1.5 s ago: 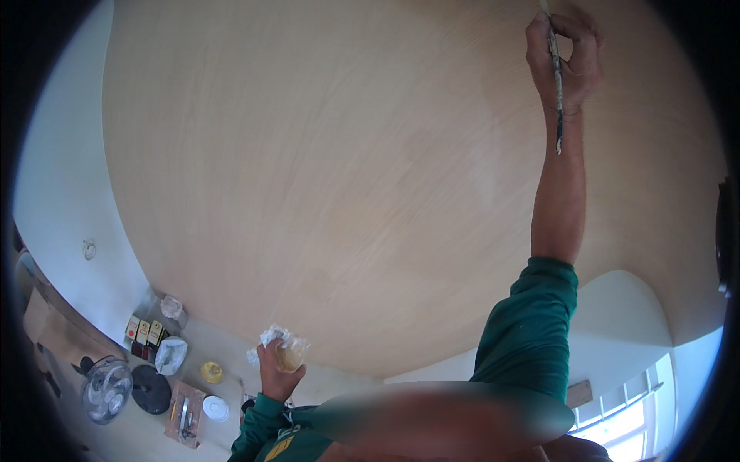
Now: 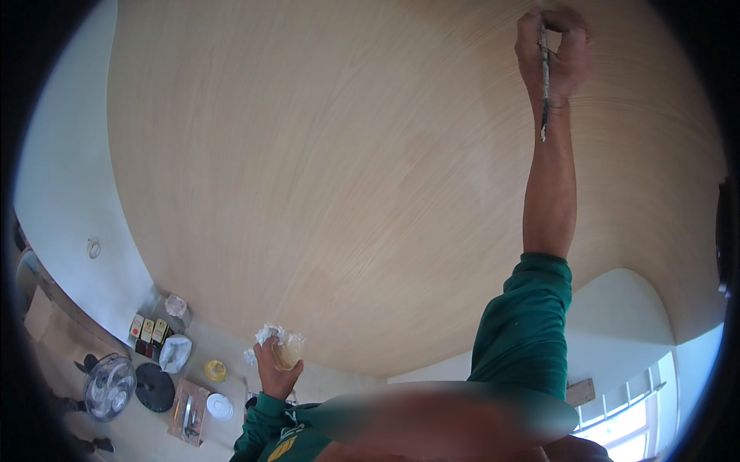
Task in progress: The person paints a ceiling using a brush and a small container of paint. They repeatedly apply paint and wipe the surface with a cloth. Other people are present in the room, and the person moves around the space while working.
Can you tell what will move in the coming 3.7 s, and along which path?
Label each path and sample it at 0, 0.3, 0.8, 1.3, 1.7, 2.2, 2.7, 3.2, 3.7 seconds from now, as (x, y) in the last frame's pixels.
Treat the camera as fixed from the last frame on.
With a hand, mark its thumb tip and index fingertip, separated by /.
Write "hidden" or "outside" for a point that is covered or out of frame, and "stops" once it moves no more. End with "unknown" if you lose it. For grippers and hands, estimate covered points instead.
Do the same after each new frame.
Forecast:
thin paintbrush: (546, 69) (546, 71) (538, 72) (538, 70) (542, 75) (543, 74) (531, 75) (532, 78) (536, 73)
right hand: (528, 15)/(539, 19) (522, 14)/(533, 19) (518, 16)/(527, 21) (517, 18)/(527, 24) (521, 22)/(533, 29) (527, 19)/(542, 25) (515, 28)/(527, 31) (510, 26)/(519, 29) (520, 25)/(537, 31)

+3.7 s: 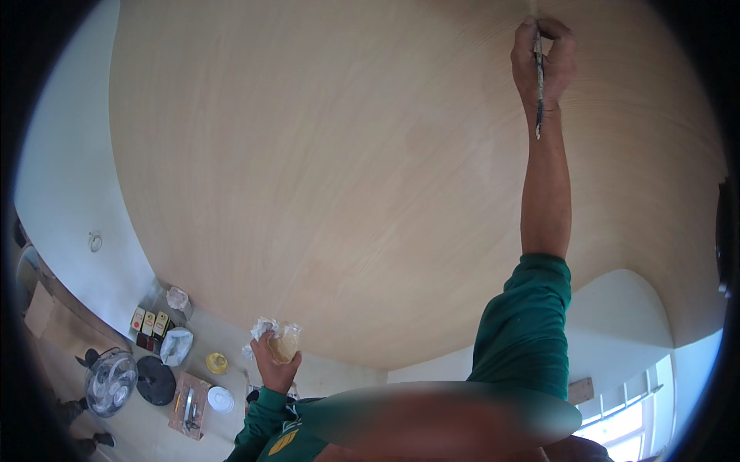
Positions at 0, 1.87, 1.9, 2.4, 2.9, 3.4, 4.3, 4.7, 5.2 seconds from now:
thin paintbrush: (540, 69) (531, 86) (533, 86) (543, 79) (537, 79) (447, 249) (367, 357) (367, 361) (361, 351)
small clear plastic paint cup: (286, 343) (289, 349) (289, 349) (295, 349) (293, 351) (298, 352) (326, 375) (326, 378) (312, 374)
white cloth: (262, 328) (267, 335) (267, 335) (272, 335) (271, 336) (273, 335) (313, 346) (308, 353) (285, 359)
left hand: (296, 354)/(272, 333) (300, 359)/(275, 337) (300, 360)/(276, 338) (305, 361)/(280, 339) (304, 362)/(279, 340) (309, 364)/(283, 339) (331, 378)/(321, 352) (334, 386)/(317, 356) (323, 387)/(296, 362)
right hand: (524, 20)/(542, 26) (530, 45)/(528, 44) (532, 46)/(530, 44) (530, 41)/(533, 39) (534, 40)/(538, 38) (401, 233)/(403, 234) (336, 367)/(341, 364) (342, 370)/(345, 368) (336, 361)/(339, 361)

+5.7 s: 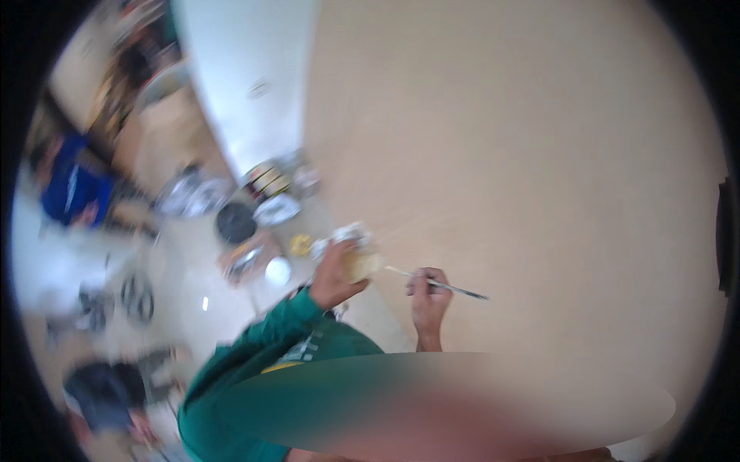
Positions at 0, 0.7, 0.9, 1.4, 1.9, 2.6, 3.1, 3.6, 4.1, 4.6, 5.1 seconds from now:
thin paintbrush: (437, 284) (688, 153) (698, 163) (689, 135) (690, 146) (690, 145) (670, 120) (678, 138) (672, 130) (675, 140) (671, 137)
left hand: (365, 281)/(355, 243) (364, 277)/(360, 241) (361, 277)/(360, 242) (359, 275)/(361, 241) (360, 275)/(361, 242) (358, 273)/(360, 241) (357, 273)/(359, 242) (360, 271)/(359, 238) stops
right hand: (418, 270)/(415, 274) (679, 86)/(690, 92) unknown

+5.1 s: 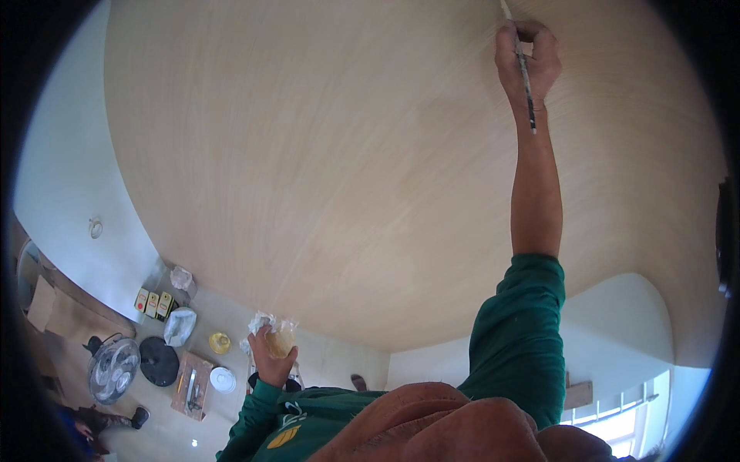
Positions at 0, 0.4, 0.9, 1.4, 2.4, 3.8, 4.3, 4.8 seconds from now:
thin paintbrush: (524, 66) (568, 64) (563, 59) (560, 54) (288, 398) (295, 369) stops
small clear plastic paint cup: (281, 340) (281, 338) (281, 338) (281, 336) (288, 369) (296, 345) stops
white cloth: (261, 322) (261, 321) (260, 322) (259, 321) (261, 350) (278, 327) stops
left hand: (292, 349)/(269, 327) (292, 349)/(268, 326) (291, 349)/(267, 326) (291, 349)/(266, 326) (305, 378)/(270, 352) (307, 350)/(283, 330) stops
right hand: (510, 21)/(521, 23) (546, 12)/(557, 15) (551, 11)/(560, 14) (542, 1)/(553, 2) (286, 395)/(283, 382) unknown

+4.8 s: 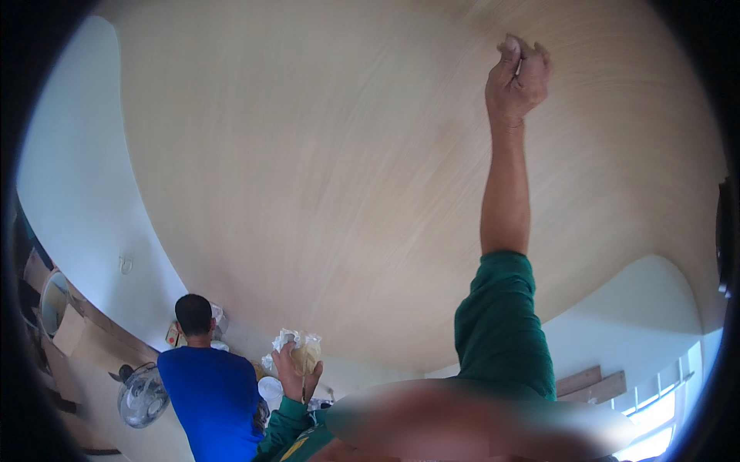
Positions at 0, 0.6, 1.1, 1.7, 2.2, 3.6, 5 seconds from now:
thin paintbrush: (304, 379) (308, 381) (303, 385) (303, 382) (303, 384) (294, 392) (287, 383)
white cloth: (287, 340) (289, 338) (287, 342) (286, 340) (285, 340) (337, 248) outside
left hand: (316, 364)/(292, 344) (319, 365)/(296, 344) (316, 366)/(294, 346) (315, 365)/(292, 344) (316, 364)/(291, 344) (317, 380)/(294, 351) (307, 369)/(284, 347)
right hand: (491, 45)/(523, 27) outside outside (426, 74)/(406, 54) (420, 70)/(406, 56) (344, 223)/(342, 212) outside

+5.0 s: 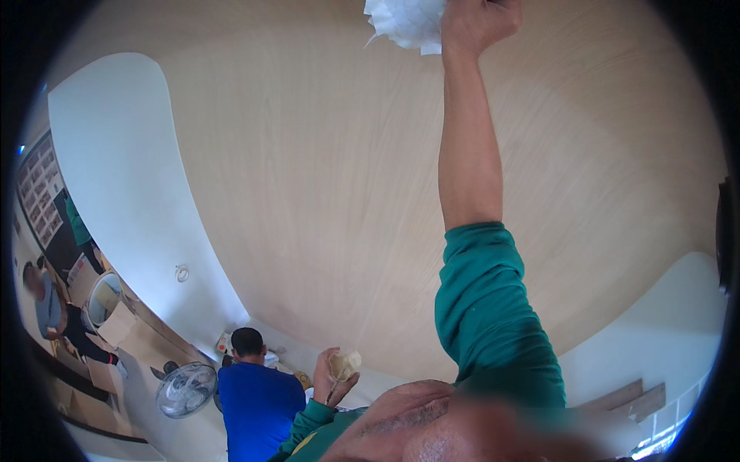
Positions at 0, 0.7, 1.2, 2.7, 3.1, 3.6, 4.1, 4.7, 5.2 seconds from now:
thin paintbrush: (334, 386) (335, 387) (336, 388) (347, 394) (348, 389) (350, 386) (344, 379) stops
white cloth: (408, 21) (422, 56) (422, 112) (521, 6) (492, 19) (500, 15) (489, 40) (500, 35) (492, 40)
right hand: outside (463, 23)/(471, 38) (452, 75)/(459, 89) outside outside outside outside outside outside

